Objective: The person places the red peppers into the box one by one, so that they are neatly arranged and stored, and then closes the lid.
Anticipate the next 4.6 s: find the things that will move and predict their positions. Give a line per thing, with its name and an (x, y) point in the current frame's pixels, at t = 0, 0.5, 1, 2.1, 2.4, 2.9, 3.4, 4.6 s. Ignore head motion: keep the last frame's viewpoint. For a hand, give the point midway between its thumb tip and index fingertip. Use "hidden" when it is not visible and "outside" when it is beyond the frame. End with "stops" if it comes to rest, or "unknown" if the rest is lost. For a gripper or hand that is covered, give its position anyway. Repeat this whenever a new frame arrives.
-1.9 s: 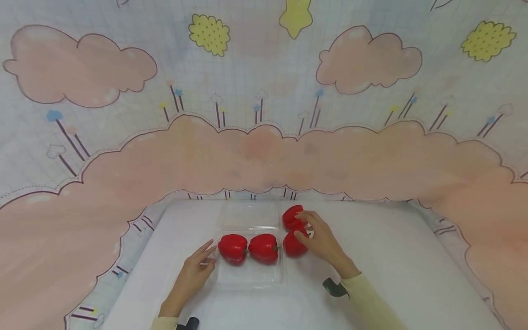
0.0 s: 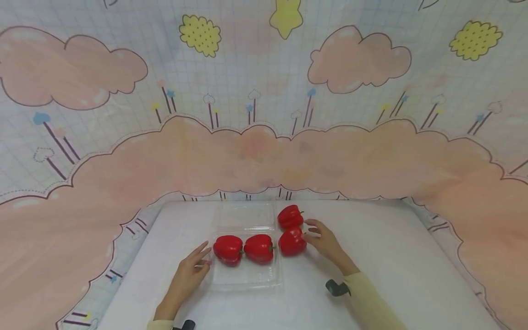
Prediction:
right hand: (298, 228) (294, 228) (292, 231) (290, 237) (294, 237) (299, 233) (298, 232) (288, 228)

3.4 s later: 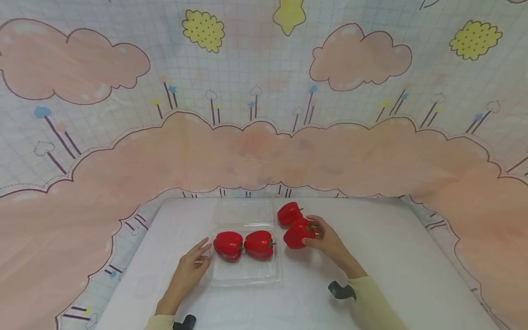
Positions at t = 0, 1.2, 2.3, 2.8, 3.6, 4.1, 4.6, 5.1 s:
red bell pepper: (299, 234) (292, 232) (285, 235) (284, 236) (283, 235) (281, 235) (277, 236) (272, 240)
right hand: (298, 228) (289, 225) (282, 227) (278, 228) (276, 229) (274, 228) (270, 229) (263, 232)

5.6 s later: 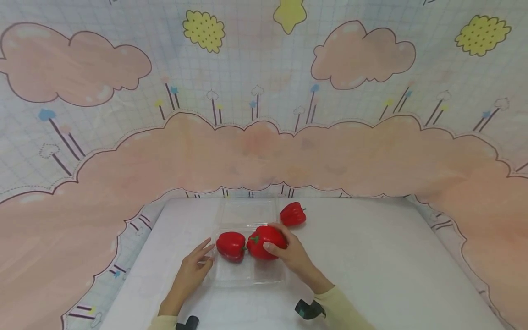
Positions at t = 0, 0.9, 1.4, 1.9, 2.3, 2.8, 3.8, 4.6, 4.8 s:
red bell pepper: (269, 242) (258, 249) (251, 255) (245, 259) (240, 261) (239, 262) (232, 263) stops
right hand: (260, 234) (250, 241) (242, 247) (237, 253) (232, 257) (231, 257) (229, 260) (225, 266) (225, 266)

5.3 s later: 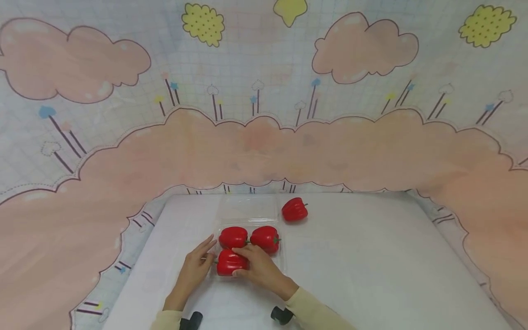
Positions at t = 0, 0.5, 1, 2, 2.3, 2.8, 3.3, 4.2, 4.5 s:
right hand: (227, 262) (228, 262) (226, 261) (238, 250) (246, 245) (262, 229) (277, 217) (294, 206) (298, 203)

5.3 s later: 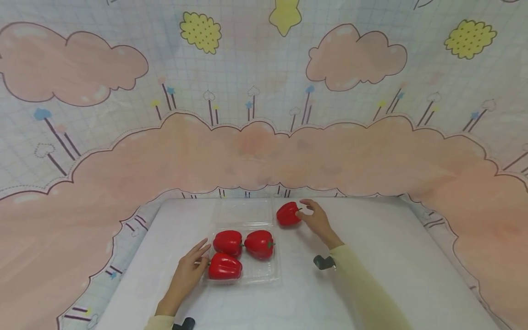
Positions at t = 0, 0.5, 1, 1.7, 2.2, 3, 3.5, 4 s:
red bell pepper: (289, 214) (289, 214) (288, 215) (290, 215) (294, 214) (296, 214) (300, 216) (300, 218)

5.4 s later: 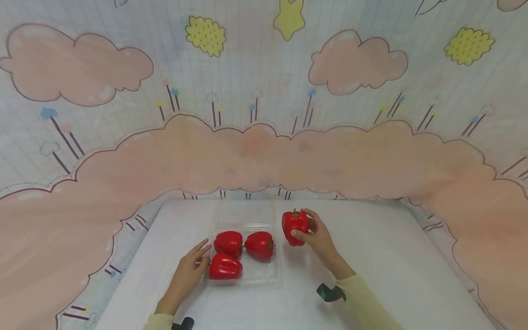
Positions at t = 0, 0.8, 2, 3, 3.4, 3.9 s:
red bell pepper: (295, 227) (291, 231) (276, 238) (265, 249) (262, 254) (261, 258)
right hand: (291, 221) (286, 225) (271, 232) (259, 244) (256, 250) (254, 256)

